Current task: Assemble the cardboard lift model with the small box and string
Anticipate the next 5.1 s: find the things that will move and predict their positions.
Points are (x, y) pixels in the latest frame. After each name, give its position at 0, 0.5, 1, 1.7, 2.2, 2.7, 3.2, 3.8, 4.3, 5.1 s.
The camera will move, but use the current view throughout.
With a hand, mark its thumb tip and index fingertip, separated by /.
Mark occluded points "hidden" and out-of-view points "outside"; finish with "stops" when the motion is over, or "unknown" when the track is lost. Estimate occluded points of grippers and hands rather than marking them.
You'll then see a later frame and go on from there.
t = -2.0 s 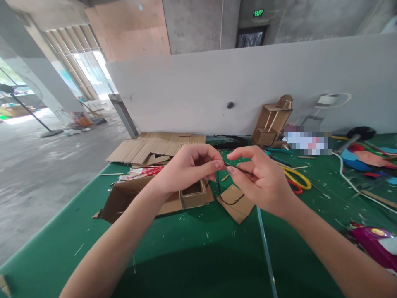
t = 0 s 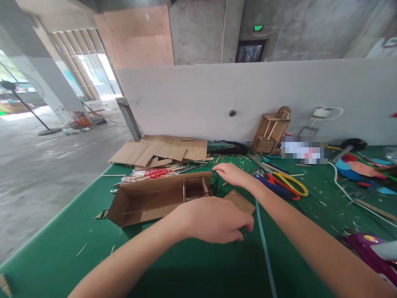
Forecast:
black string: (215, 178) (217, 179) (222, 172) (220, 177) (220, 177) (220, 177) (220, 177) (221, 177) (224, 176) (243, 222)
square cardboard piece: (239, 202) (239, 202) (239, 202) (247, 213) (245, 212) (244, 212) (246, 213) (248, 214) (252, 195) (272, 192)
short wooden stick: hidden hidden (245, 166) (253, 196) (249, 201) (248, 202) (242, 197) (241, 197) (254, 198) (252, 191)
left hand: (240, 236)/(246, 238) (229, 211)/(230, 220) (229, 198)/(233, 205) (233, 202)/(235, 204) (232, 201)/(234, 204) (233, 202)/(235, 204) (232, 204)/(233, 202) (233, 205)/(235, 202) (242, 194)/(242, 181) (254, 199)/(262, 185)

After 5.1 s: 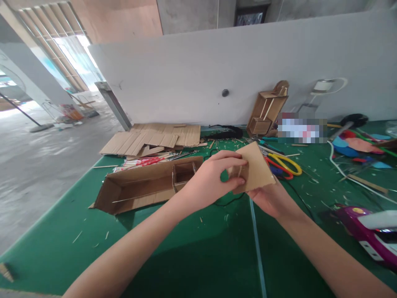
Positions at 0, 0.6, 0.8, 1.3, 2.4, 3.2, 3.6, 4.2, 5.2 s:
black string: (228, 202) (231, 205) (213, 157) (229, 172) hidden (204, 150) (201, 151) (213, 151) (204, 156)
square cardboard piece: (252, 168) (257, 175) (256, 167) (240, 163) (230, 146) (218, 152) (216, 151) (215, 134) (207, 144)
short wooden stick: (240, 171) (244, 178) (246, 178) (251, 178) (247, 170) (239, 156) (234, 156) (229, 138) (238, 139)
left hand: (240, 179)/(249, 164) (245, 187)/(254, 172) (253, 189)/(251, 164) (239, 173)/(241, 172) (219, 156)/(220, 161) (221, 153)/(217, 151) (219, 153)/(216, 149) (210, 157)/(218, 146) (203, 153)/(206, 148)
right hand: (248, 172)/(241, 165) (253, 175)/(241, 166) (249, 172)/(241, 165) (243, 175)/(240, 172) (254, 173)/(243, 176) (239, 158)/(231, 161) (237, 157)/(230, 161) (235, 143)/(228, 146) (241, 142)/(235, 144)

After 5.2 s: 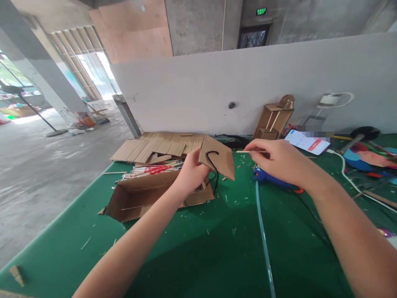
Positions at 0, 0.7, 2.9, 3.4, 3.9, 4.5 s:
black string: (214, 168) (211, 167) hidden hidden (259, 184) (259, 186)
square cardboard piece: (217, 156) (210, 160) (237, 157) (234, 159) (234, 153) (232, 148)
left hand: (213, 165)/(216, 160) (209, 154)/(208, 155) unknown
right hand: (250, 155)/(244, 157) (231, 148)/(225, 136) (238, 154)/(245, 144) (237, 152)/(237, 154) (248, 149)/(238, 153) (245, 147)/(233, 151)

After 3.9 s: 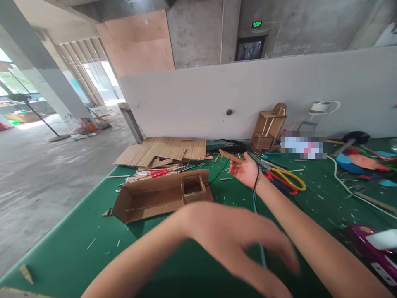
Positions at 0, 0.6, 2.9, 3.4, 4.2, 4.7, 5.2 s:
black string: (255, 186) (254, 188) (267, 113) (259, 112) (289, 78) (229, 107) (201, 91)
square cardboard piece: (231, 157) (229, 152) (204, 96) (207, 111) (208, 117) (208, 117) (185, 105)
cardboard lift model with small box: (162, 195) (162, 195) (208, 161) (207, 162) (207, 164) (204, 165) (200, 163)
left hand: outside (202, 196)/(211, 164) (223, 158)/(169, 114) (221, 159)/(192, 114) (219, 160)/(192, 117) (218, 159)/(191, 117) (199, 141)/(169, 106)
right hand: (244, 154)/(234, 157) (241, 152)/(230, 155) (227, 67)/(227, 105) (227, 70)/(226, 103) (284, 64)/(278, 71) (254, 155)/(250, 149) (226, 150)/(218, 143)

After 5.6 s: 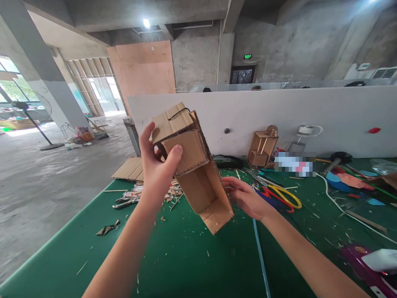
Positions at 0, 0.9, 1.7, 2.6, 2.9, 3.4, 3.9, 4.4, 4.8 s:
black string: (184, 109) (190, 221) (197, 236) (201, 235) (198, 240) (197, 244) (197, 243) (196, 242) (196, 236)
square cardboard piece: (172, 122) (176, 128) (206, 139) (209, 140) (209, 141) (206, 143) (206, 146) (206, 147) (207, 154)
cardboard lift model with small box: (195, 172) (196, 167) (214, 179) (217, 179) (217, 178) (213, 179) (214, 180) (213, 181) (210, 184)
left hand: (181, 147)/(156, 124) (195, 156)/(174, 132) (220, 169)/(205, 138) (222, 170)/(202, 139) (223, 173)/(200, 139) (223, 174)/(196, 141) (228, 176)/(190, 140) (225, 173)/(182, 140) (199, 175)/(192, 146)
right hand: (230, 194)/(221, 181) (203, 243)/(190, 232) (231, 199)/(234, 194) (229, 198)/(218, 184) (225, 191)/(217, 163) (228, 185)/(223, 180) stops

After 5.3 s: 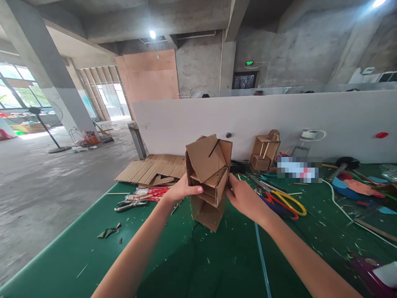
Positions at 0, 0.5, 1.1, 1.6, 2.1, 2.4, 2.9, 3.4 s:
black string: (193, 234) (195, 246) (194, 244) (192, 231) (191, 228) (191, 229) (190, 230) (206, 162)
square cardboard piece: (206, 157) (207, 157) (207, 158) (203, 159) (201, 155) (202, 151) (202, 138) (204, 136)
right hand: (228, 188)/(222, 184) (227, 188)/(223, 183) (243, 193)/(240, 188) (200, 180)/(206, 153) (202, 169)/(201, 150) (202, 162)/(199, 147) (207, 144)/(201, 139) (205, 140)/(206, 149)

